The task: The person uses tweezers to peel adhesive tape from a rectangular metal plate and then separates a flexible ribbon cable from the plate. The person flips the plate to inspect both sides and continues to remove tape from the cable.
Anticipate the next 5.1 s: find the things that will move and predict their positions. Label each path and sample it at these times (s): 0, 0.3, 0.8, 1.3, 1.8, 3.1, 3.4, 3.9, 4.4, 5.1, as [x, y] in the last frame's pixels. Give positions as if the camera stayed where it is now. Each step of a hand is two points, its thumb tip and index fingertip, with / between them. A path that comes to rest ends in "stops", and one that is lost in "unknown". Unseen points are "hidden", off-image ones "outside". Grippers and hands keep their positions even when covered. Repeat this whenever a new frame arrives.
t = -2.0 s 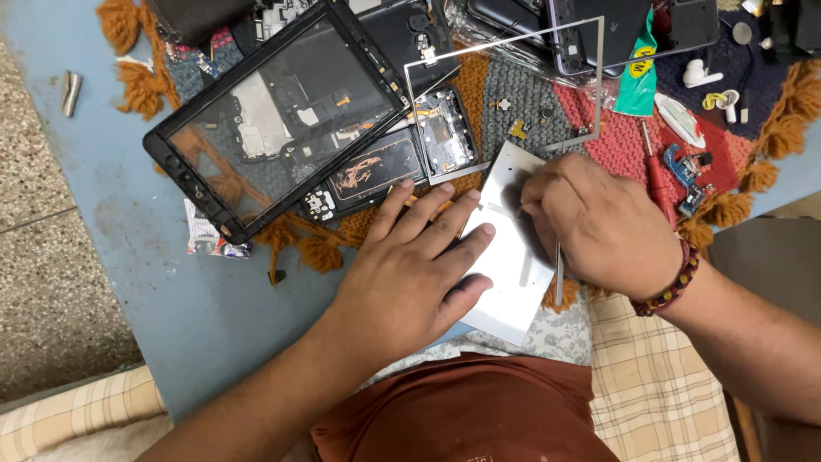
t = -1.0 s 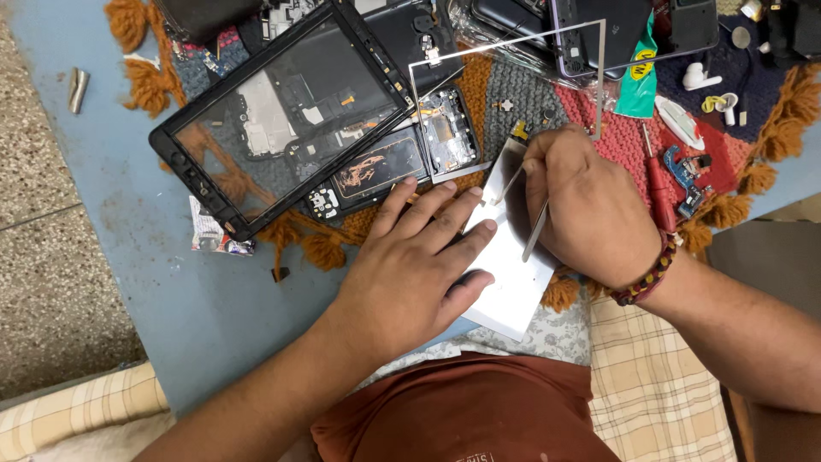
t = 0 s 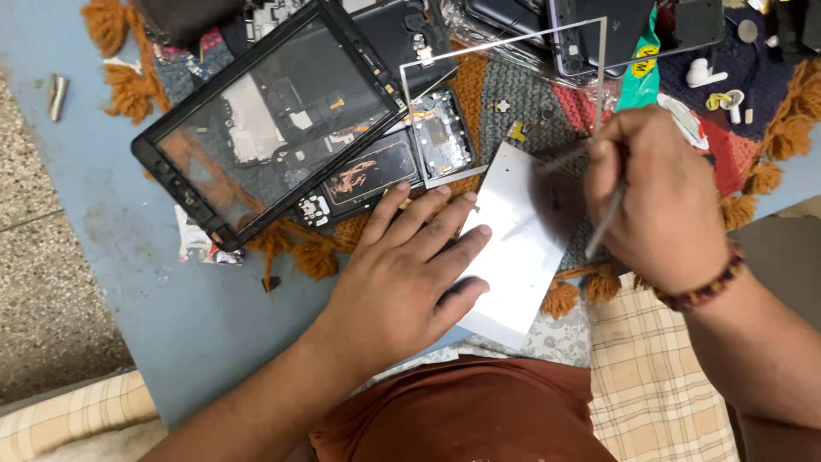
rectangular metal-backed display panel: [513, 244] [513, 244] [513, 244] [513, 244] [513, 244] [513, 244] [512, 240] [513, 242] [443, 161] [447, 167]
metal tweezers: [611, 212] [672, 208] [650, 255] [699, 256] [742, 250] [791, 265] [758, 265] [782, 291] [772, 277] [555, 230]
thin strip of clear adhesive tape: [562, 159] [616, 177] [605, 197] [636, 212] hidden hidden hidden hidden hidden hidden
left hand: [484, 288]/[481, 231] [484, 287]/[483, 230] [481, 290]/[484, 234] [481, 289]/[484, 233] [481, 290]/[484, 234] [480, 298]/[481, 233] [479, 355]/[488, 253] [484, 340]/[493, 295] [376, 238]/[367, 206] [385, 243]/[380, 200]
right hand: [602, 137]/[611, 135] [643, 159]/[656, 162] [632, 234]/[621, 209] [655, 224]/[685, 215] [695, 213]/[721, 241] [768, 232]/[727, 273] [710, 234]/[686, 267] [757, 259]/[706, 275] [729, 246]/[681, 238] [538, 254]/[544, 216]

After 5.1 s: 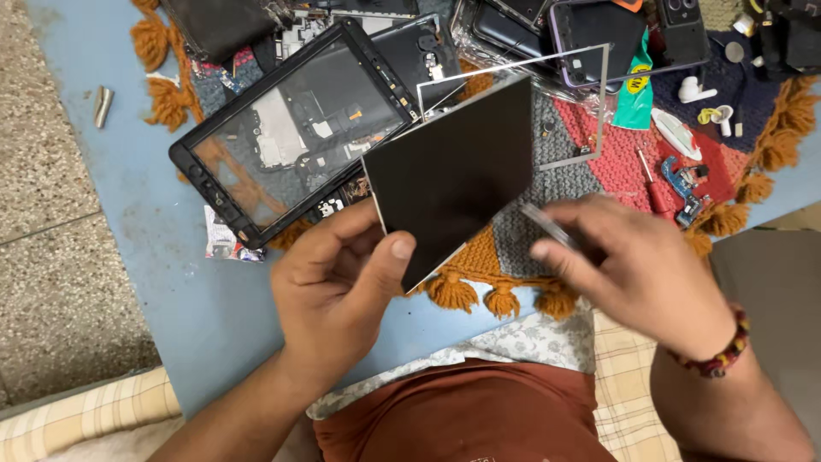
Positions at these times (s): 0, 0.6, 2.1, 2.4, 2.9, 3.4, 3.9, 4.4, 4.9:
rectangular metal-backed display panel: [454, 176] [477, 212] [493, 239] [498, 247] [521, 241] [521, 253] [511, 273] [510, 266] [512, 250]
metal tweezers: [559, 234] hidden [611, 160] [611, 160] [611, 160] [625, 186] [647, 233] [692, 328] [679, 332]
thin silver rectangular bezel frame: [513, 118] [510, 116] [515, 126] [516, 122] [516, 122] [516, 122] [529, 125] [520, 138] [517, 137]
left hand: [399, 244]/[395, 203] [408, 245]/[410, 207] [424, 257]/[443, 239] [422, 261]/[444, 244] [427, 266]/[442, 253] [436, 287]/[453, 265] [496, 372]/[478, 284] [494, 340]/[473, 278] [476, 294]/[480, 283]
right hand: [544, 257]/[549, 222] [517, 294]/[554, 156] [559, 238]/[562, 222] [570, 248]/[567, 228] [621, 233]/[636, 201] [635, 230]/[651, 201] [670, 204]/[674, 207] [659, 335]/[726, 312] [666, 349]/[712, 328]

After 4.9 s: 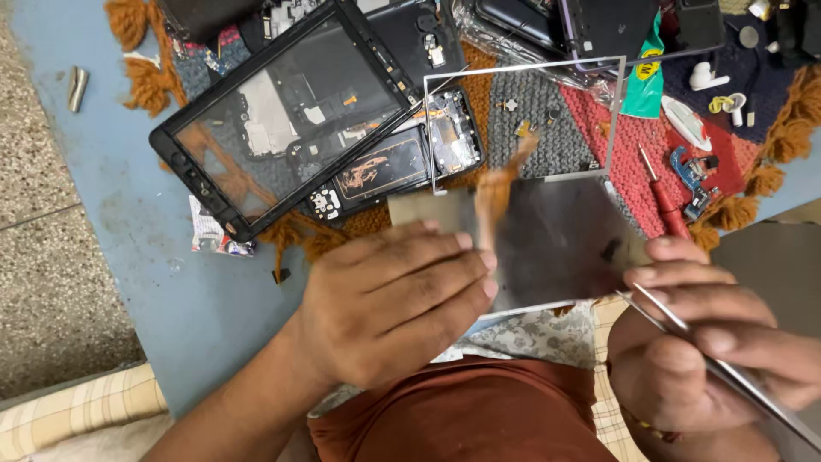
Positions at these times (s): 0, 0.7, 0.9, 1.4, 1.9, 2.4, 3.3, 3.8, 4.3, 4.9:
rectangular metal-backed display panel: [513, 246] [479, 209] [481, 219] [504, 224] [502, 224] [504, 219] [499, 207] [498, 208] [499, 202] [502, 200]
metal tweezers: [718, 366] [578, 333] [579, 338] [560, 340] [553, 336] [550, 331] [524, 316] [554, 335] [616, 189] [616, 189]
thin silver rectangular bezel frame: [522, 124] [528, 118] [527, 120] [536, 118] [536, 119] [534, 114] [522, 107] [519, 107] [520, 111] [509, 109]
left hand: [473, 293]/[479, 282] [459, 279]/[474, 232] [465, 294]/[476, 243] [478, 300]/[483, 236] [480, 299]/[482, 237] [477, 290]/[479, 226] [466, 271]/[469, 212] [464, 270]/[466, 211] [460, 261]/[460, 200] [461, 267]/[453, 210]
right hand: [672, 353]/[722, 332] [523, 303]/[538, 307] [520, 310]/[543, 312] [510, 320]/[541, 321] [509, 311]/[534, 316] [505, 300]/[525, 310] [485, 284]/[502, 287] [516, 295]/[530, 304] [644, 164]/[679, 156] [548, 227]/[529, 164]

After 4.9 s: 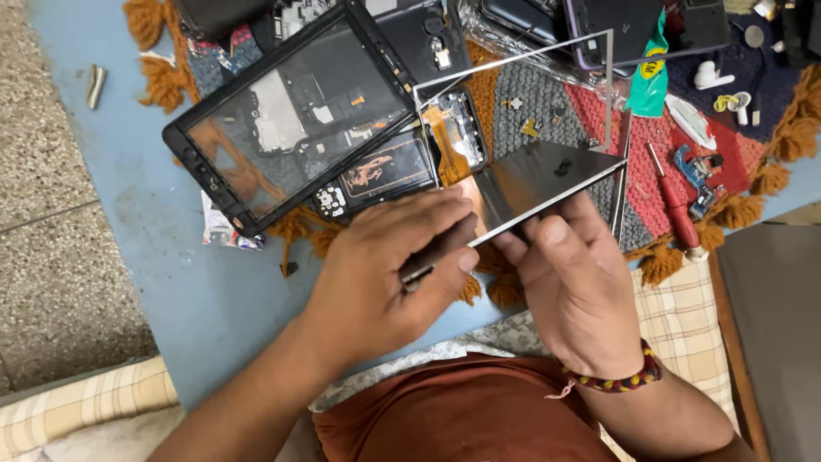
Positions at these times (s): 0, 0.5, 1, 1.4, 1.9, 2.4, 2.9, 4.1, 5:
rectangular metal-backed display panel: [508, 199] [507, 191] [509, 198] [515, 191] [592, 190] [495, 282] [501, 260] [495, 270] [478, 252]
left hand: [469, 264]/[460, 209] [461, 266]/[460, 203] [467, 268]/[470, 206] [460, 257]/[467, 202] [465, 293]/[472, 219] [457, 394]/[452, 159] [439, 357]/[425, 143] [511, 345]/[408, 231] [513, 314]/[456, 190]
right hand: [554, 225]/[534, 164] [521, 220]/[521, 165] [524, 235]/[520, 180] [532, 231]/[525, 196] [602, 238]/[633, 201] [539, 342]/[532, 332] [559, 259]/[610, 239] [534, 272]/[563, 255] [524, 277]/[520, 235]

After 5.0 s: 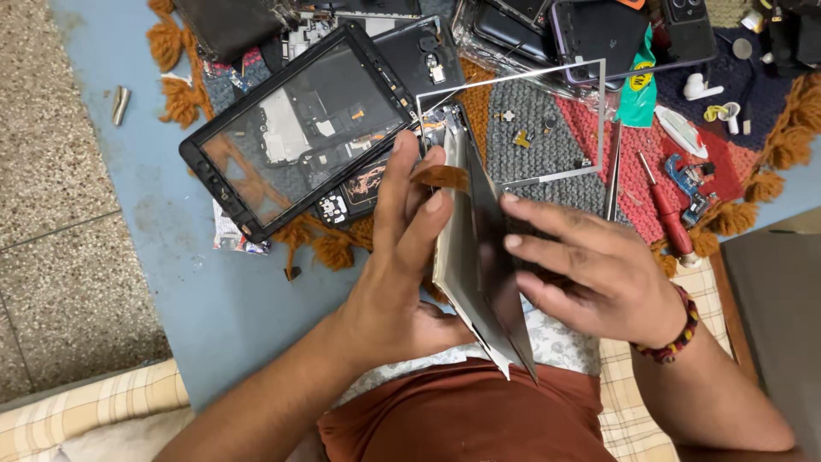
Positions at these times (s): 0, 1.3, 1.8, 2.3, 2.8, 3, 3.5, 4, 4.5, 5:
rectangular metal-backed display panel: [475, 257] [410, 226] [410, 231] [422, 224] [436, 222] [437, 221] [438, 222] [435, 224] [432, 220] [420, 217]
left hand: [509, 316]/[448, 196] [456, 306]/[360, 132] [456, 304]/[360, 128] [446, 309]/[374, 128] [432, 270]/[408, 143] [434, 266]/[408, 143] [439, 269]/[410, 147] [436, 278]/[406, 149] [412, 241]/[413, 164] [384, 203]/[408, 172]
right hand: [521, 282]/[515, 241] [492, 274]/[480, 202] [507, 267]/[422, 136] [535, 267]/[449, 126] [554, 177]/[477, 175] [548, 175]/[471, 165] [553, 183]/[464, 164] [547, 203]/[475, 172] [482, 245]/[438, 155] [487, 241]/[466, 159]

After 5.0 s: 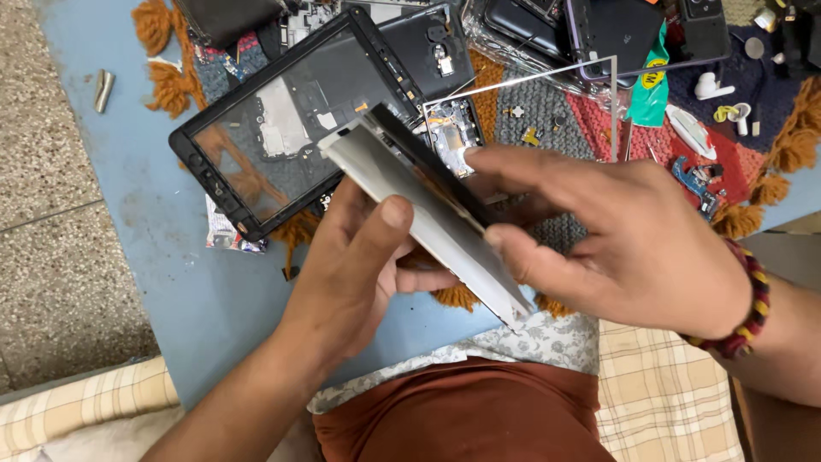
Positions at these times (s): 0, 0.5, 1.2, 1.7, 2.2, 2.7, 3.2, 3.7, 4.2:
rectangular metal-backed display panel: [430, 218] [442, 239] [438, 274] [445, 278] [450, 280] [452, 278] [450, 272] [459, 272] [458, 267]
left hand: [394, 203]/[415, 170] [395, 255]/[416, 220] [373, 311]/[417, 262] [383, 332]/[435, 275] [430, 325]/[429, 284] [376, 322]/[426, 263] [377, 337]/[394, 290] [392, 364]/[326, 299] [368, 341]/[388, 309]
right hand: [499, 246]/[481, 160] [520, 204]/[492, 158] [540, 157]/[502, 119] [524, 133]/[488, 111] [519, 134]/[478, 114] [513, 172]/[503, 129] [503, 371]/[488, 284] [499, 358]/[492, 286] [533, 345]/[525, 317]

